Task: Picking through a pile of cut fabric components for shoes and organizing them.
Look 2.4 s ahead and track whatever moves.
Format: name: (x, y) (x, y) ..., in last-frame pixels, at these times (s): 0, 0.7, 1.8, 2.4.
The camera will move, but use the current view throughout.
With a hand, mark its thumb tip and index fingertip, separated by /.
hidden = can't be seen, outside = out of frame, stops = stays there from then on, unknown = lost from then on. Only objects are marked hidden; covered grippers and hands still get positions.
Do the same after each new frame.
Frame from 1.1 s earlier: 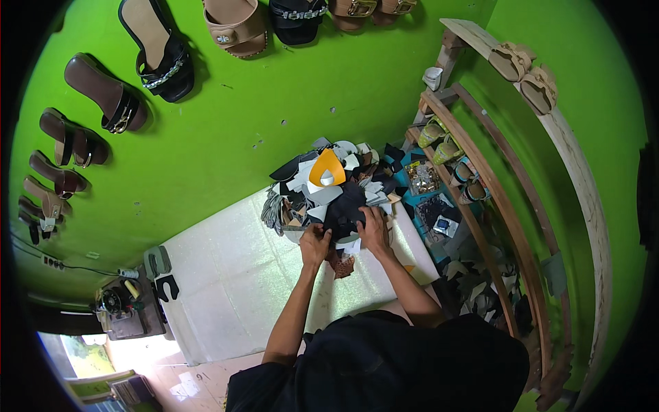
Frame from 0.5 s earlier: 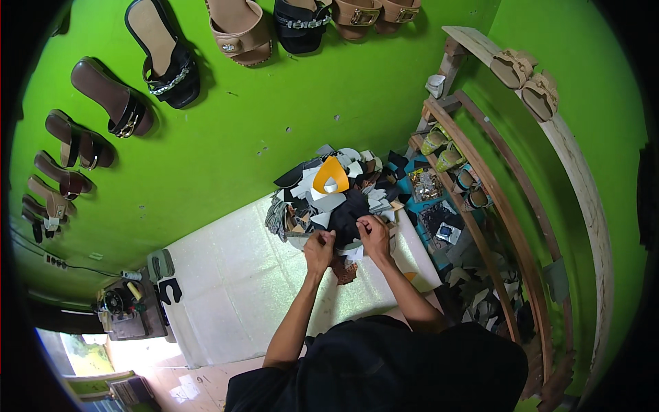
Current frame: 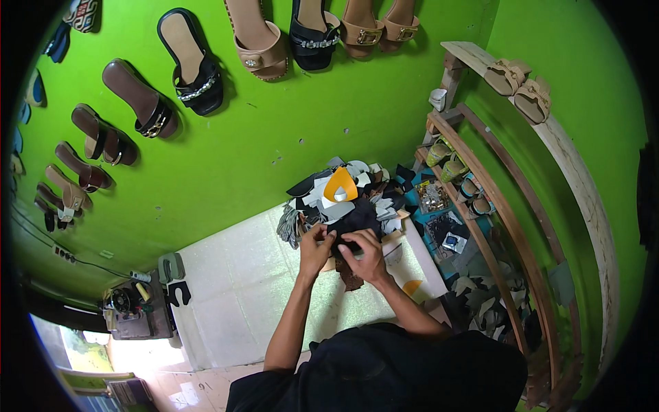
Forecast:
black U-shaped fabric piece: (344, 240) (322, 260) (272, 300) (210, 368)
left hand: (335, 233)/(332, 233) (314, 266)/(313, 262) (263, 322)/(260, 315) (216, 389)/(206, 379)
right hand: (346, 245)/(349, 237) (346, 258)/(330, 258) (304, 305)/(293, 292) (237, 372)/(222, 361)

